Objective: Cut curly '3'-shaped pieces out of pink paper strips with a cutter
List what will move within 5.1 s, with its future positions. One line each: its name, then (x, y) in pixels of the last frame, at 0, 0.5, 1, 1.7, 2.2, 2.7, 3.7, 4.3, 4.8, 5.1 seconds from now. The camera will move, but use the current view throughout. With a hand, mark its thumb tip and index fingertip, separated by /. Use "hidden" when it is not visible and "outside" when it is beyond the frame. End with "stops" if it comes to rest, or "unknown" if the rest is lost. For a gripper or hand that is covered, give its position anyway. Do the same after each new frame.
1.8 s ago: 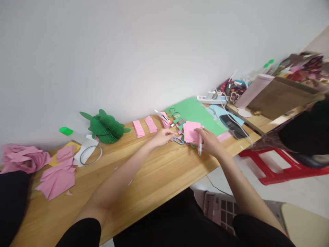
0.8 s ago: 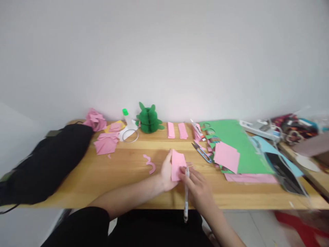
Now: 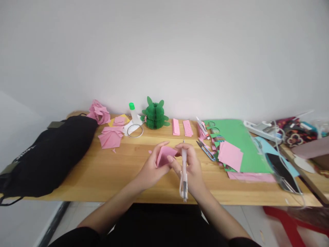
white translucent pen: (185, 172) (201, 138) (214, 133) (215, 128) (216, 126) (217, 128) (222, 130) (229, 130) (219, 127) (222, 126)
pink paper sheet: (166, 156) (174, 118) (178, 125) (178, 129) (177, 130) (178, 131) (179, 134) (181, 126) stops
left hand: (175, 163)/(169, 143) (181, 123)/(172, 97) (178, 122)/(181, 114) (176, 118)/(183, 118) (176, 119)/(181, 120) (177, 120)/(181, 122) (182, 117)/(182, 118) (183, 119)/(182, 116) (187, 120)/(183, 116) (185, 121)/(184, 122)
right hand: (168, 158)/(175, 150) (175, 115)/(196, 109) (185, 115)/(203, 109) (185, 115)/(202, 110) (185, 116)/(202, 109) (184, 120)/(203, 110) (185, 118)/(204, 110) (196, 111)/(216, 108) (194, 108)/(210, 106) (196, 108)/(212, 105)

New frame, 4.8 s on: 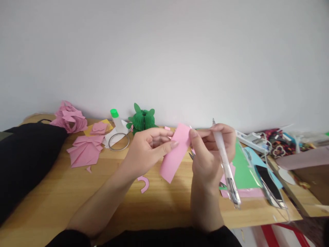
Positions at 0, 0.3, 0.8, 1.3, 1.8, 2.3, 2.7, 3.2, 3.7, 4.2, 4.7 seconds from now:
white translucent pen: (226, 164) (229, 162) (226, 167) (225, 171) (218, 173) (218, 173) (218, 168) (235, 155) (238, 155) (243, 156) (243, 158)
pink paper sheet: (176, 153) (177, 150) (175, 152) (171, 160) (166, 166) (165, 167) (163, 168) (180, 149) (182, 147) (188, 144) (186, 150)
left hand: (183, 147)/(178, 138) (181, 148)/(179, 148) (177, 140)/(181, 145) (174, 136)/(178, 142) (172, 137)/(173, 147) (166, 133)/(166, 146) (177, 148)/(167, 157) (179, 149)/(172, 158) (179, 146)/(175, 156) (180, 146)/(168, 156) (167, 153)/(158, 167)
right hand: (193, 131)/(213, 132) (195, 130)/(216, 130) (192, 132)/(216, 133) (188, 136)/(211, 137) (182, 140)/(206, 139) (180, 143)/(202, 142) (183, 143)/(202, 136) (204, 138)/(218, 128) (208, 138)/(223, 128) (212, 137)/(228, 127) (212, 138)/(228, 130)

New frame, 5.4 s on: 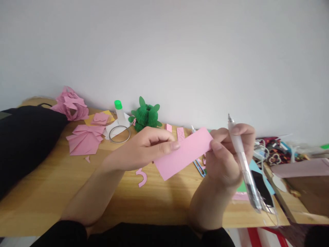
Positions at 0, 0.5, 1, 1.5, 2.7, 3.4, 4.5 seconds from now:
white translucent pen: (244, 163) (238, 159) (229, 155) (220, 165) (222, 165) (278, 187) (189, 176)
pink paper sheet: (184, 154) (186, 139) (180, 139) (180, 153) (180, 151) (205, 165) (162, 180)
left hand: (180, 145)/(158, 158) (177, 134)/(173, 143) (173, 134)/(173, 141) (174, 144)/(172, 152) (175, 143)/(172, 152) (176, 157)/(176, 166) (144, 181)/(145, 177)
right hand: (213, 142)/(234, 136) (211, 137)/(234, 135) (200, 135)/(213, 129) (184, 144)/(194, 134) (188, 141)/(200, 134) (224, 160)/(243, 147) (180, 163)/(183, 162)

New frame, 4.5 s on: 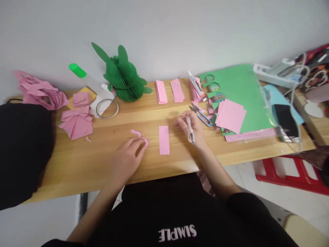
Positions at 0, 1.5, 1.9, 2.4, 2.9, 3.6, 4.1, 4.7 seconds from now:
white translucent pen: (190, 129) (184, 140) (190, 138) (188, 139) stops
pink curly 3-shaped paper template: (140, 138) (145, 158) (140, 156) (162, 138) (163, 141) stops
left hand: (145, 144)/(146, 141) (141, 183)/(146, 171) (132, 170)/(141, 167) (165, 152)/(167, 154) (163, 148)/(164, 139) (164, 148)/(165, 139) (160, 143)/(165, 138) (161, 146)/(164, 138)
right hand: (176, 118)/(181, 117) (171, 128)/(170, 128) (179, 125)/(177, 124) (174, 126)/(174, 126) stops

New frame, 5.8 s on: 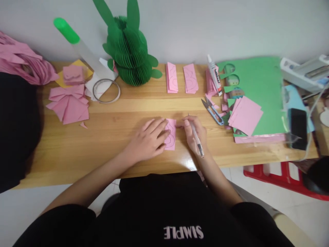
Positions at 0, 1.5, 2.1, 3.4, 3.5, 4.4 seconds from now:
white translucent pen: (196, 137) (185, 136) (195, 138) (186, 134) (186, 132) (190, 134)
right hand: (184, 120)/(182, 121) (172, 137)/(171, 126) (180, 126)/(177, 123) (170, 126)/(171, 125) (170, 126)/(169, 123) (172, 128)/(174, 127)

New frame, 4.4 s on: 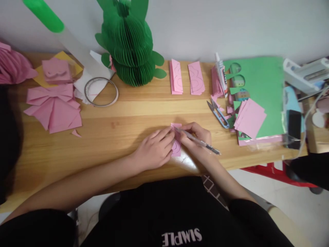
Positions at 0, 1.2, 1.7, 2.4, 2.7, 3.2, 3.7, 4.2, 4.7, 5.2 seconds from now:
white translucent pen: (197, 141) (202, 147) (200, 146) (202, 152) (202, 155) (203, 153) (203, 151) (202, 150) (207, 156) (202, 154)
right hand: (178, 133)/(179, 132) (183, 139)/(183, 138) (181, 138)/(181, 137) (184, 143)/(183, 142) (182, 145)/(182, 145) (183, 145)/(182, 145) (184, 142)/(185, 142) (184, 141)/(185, 140) (186, 143)/(187, 145) (182, 145)/(181, 144)

